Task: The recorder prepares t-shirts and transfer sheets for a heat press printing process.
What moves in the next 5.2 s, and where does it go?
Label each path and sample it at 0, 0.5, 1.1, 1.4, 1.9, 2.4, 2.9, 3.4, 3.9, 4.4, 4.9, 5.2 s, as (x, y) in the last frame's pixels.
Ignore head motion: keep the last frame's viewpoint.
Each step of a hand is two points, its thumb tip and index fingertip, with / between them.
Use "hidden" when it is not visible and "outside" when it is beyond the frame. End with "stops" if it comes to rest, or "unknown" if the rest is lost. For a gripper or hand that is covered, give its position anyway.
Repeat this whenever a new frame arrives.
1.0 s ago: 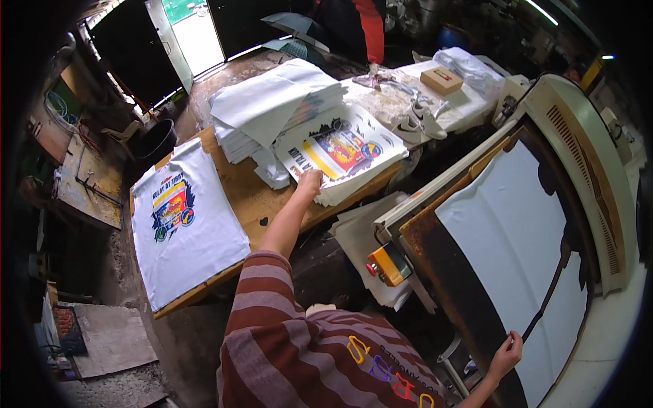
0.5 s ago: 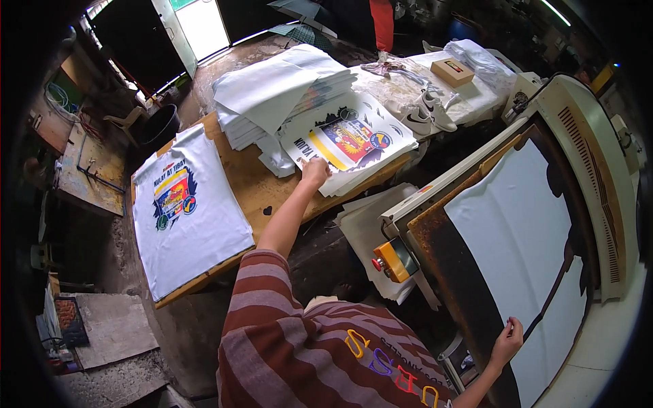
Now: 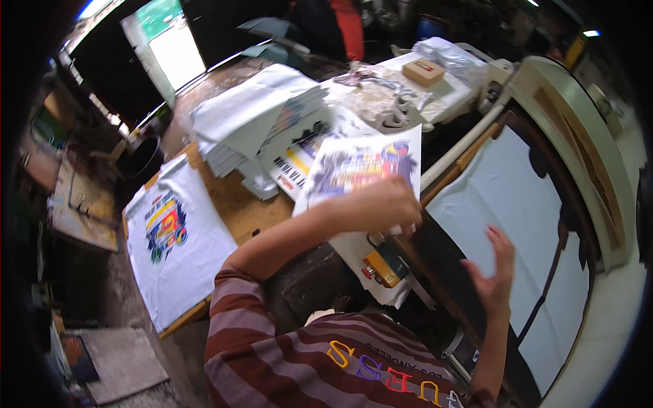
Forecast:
printed transfer sheet: (362, 171) (475, 250) (518, 215) (519, 210) (522, 205) (524, 204) (523, 204) (524, 205) (518, 203) stops
printed transfer sheet: (304, 151) (304, 151) (304, 151) (304, 151) (304, 151) (304, 151) (304, 151) (304, 151) (304, 151) (304, 151) (321, 160) (320, 161)
left hand: (395, 226)/(399, 227) (430, 123)/(461, 150) (479, 204)/(474, 201) (482, 204)/(475, 190) (487, 198)/(484, 179) (476, 193)/(471, 184) (477, 195)/(470, 189) (478, 195)/(472, 190) (457, 179)/(450, 177) (294, 209)/(296, 207) (308, 195)/(307, 192) (312, 203)/(311, 198)
right hand: (471, 263)/(486, 235) (526, 244)/(523, 241) (540, 249)/(534, 252) (525, 264)/(526, 262) (527, 259)/(528, 259) (527, 264)/(529, 267) (524, 263)/(525, 267) (525, 264)/(525, 267) (531, 273)/(529, 277) (526, 289)/(523, 294) (473, 265)/(473, 269) (467, 272)/(467, 275)

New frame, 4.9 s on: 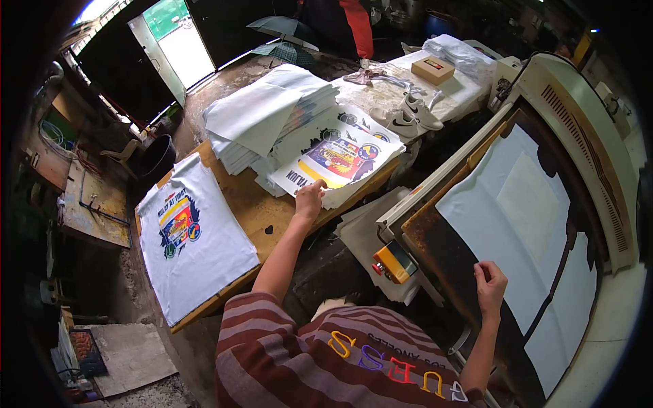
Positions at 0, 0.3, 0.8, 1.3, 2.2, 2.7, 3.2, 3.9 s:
printed transfer sheet: (337, 158) (336, 159) (334, 160) (333, 159) (335, 166) (327, 174) (328, 177) (332, 177)
left hand: (324, 193)/(323, 190) (327, 201)/(327, 195) (327, 214)/(334, 204) (329, 210)/(333, 204) (289, 195)/(292, 196) (305, 190)/(310, 190) (310, 196)/(311, 190) (308, 198)/(315, 194)
right hand: (482, 265)/(481, 269) (476, 272)/(476, 275) (474, 278)/(475, 280) (473, 280)/(474, 283) (438, 253)/(440, 251) (333, 194)/(332, 185) (317, 197)/(315, 192) (316, 196)/(318, 193)

